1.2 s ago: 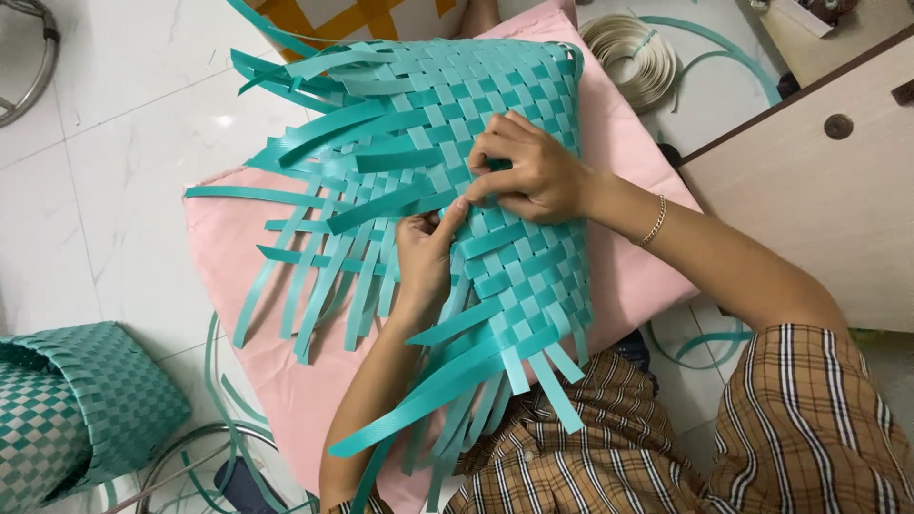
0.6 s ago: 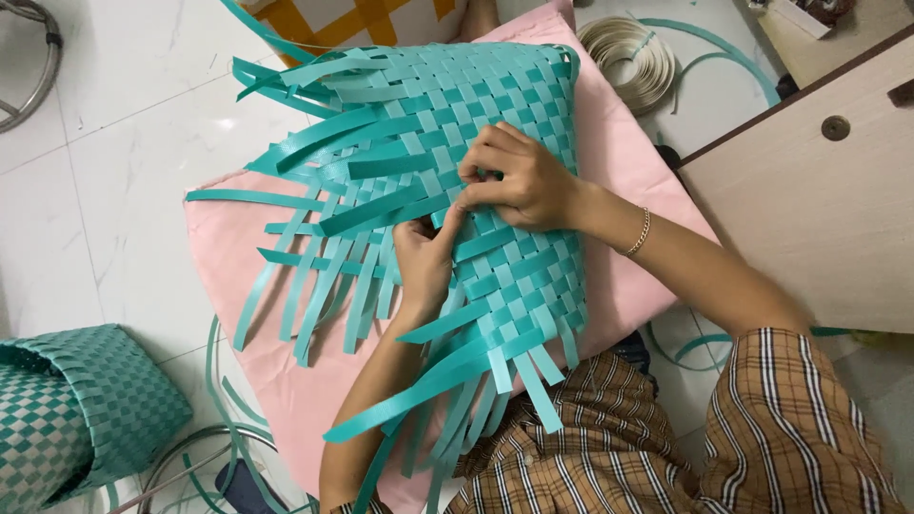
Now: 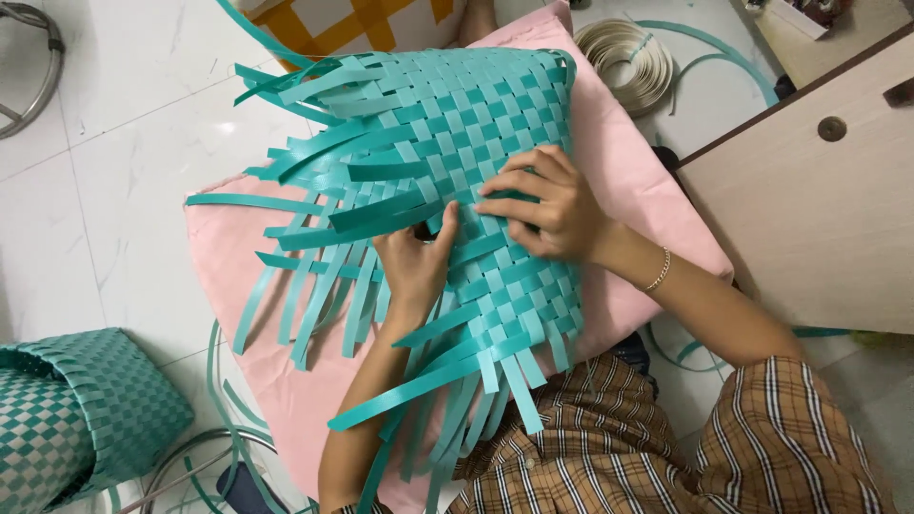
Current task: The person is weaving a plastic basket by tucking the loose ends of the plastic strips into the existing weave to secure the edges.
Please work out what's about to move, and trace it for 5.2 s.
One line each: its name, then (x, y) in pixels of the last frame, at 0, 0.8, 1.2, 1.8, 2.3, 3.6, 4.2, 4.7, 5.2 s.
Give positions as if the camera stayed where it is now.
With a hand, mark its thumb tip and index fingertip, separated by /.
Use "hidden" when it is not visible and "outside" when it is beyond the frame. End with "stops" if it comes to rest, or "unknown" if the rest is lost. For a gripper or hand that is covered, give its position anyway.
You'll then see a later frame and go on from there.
left hand: (450, 204)/(438, 215) (432, 233)/(428, 201) (434, 218)/(433, 214) (433, 209)/(430, 237) (449, 208)/(442, 207) (468, 215)/(453, 209) (458, 225)/(441, 205) (464, 220)/(442, 199) (476, 214)/(444, 188)
right hand: (511, 203)/(479, 209) (505, 197)/(468, 203) (501, 201)/(467, 205) (503, 210)/(469, 216) (500, 212)/(472, 211) (480, 221)/(494, 204) (484, 215)/(489, 201) (495, 214)/(485, 202) (487, 221)/(479, 198)

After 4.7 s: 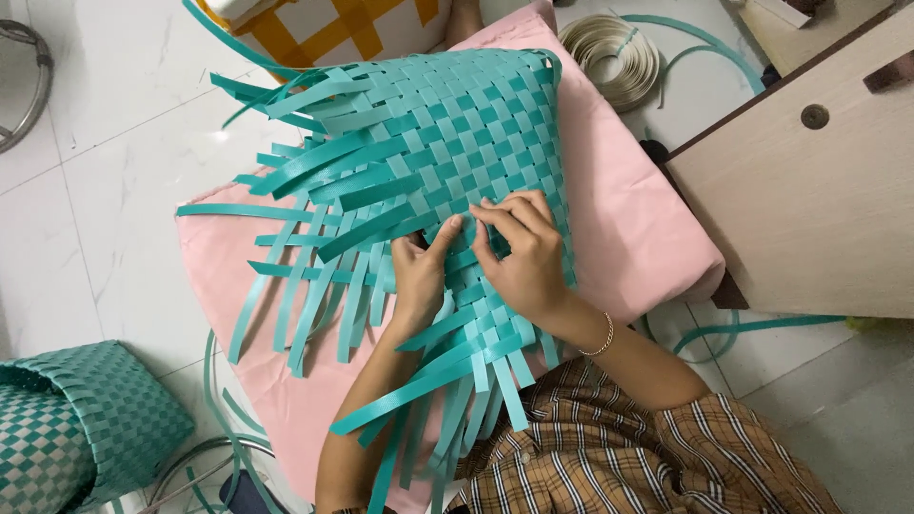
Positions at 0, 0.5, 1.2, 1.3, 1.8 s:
right hand: (481, 217)/(471, 205) (474, 224)/(465, 201) (462, 228)/(459, 206) (464, 229)/(461, 211) (470, 213)/(467, 218)

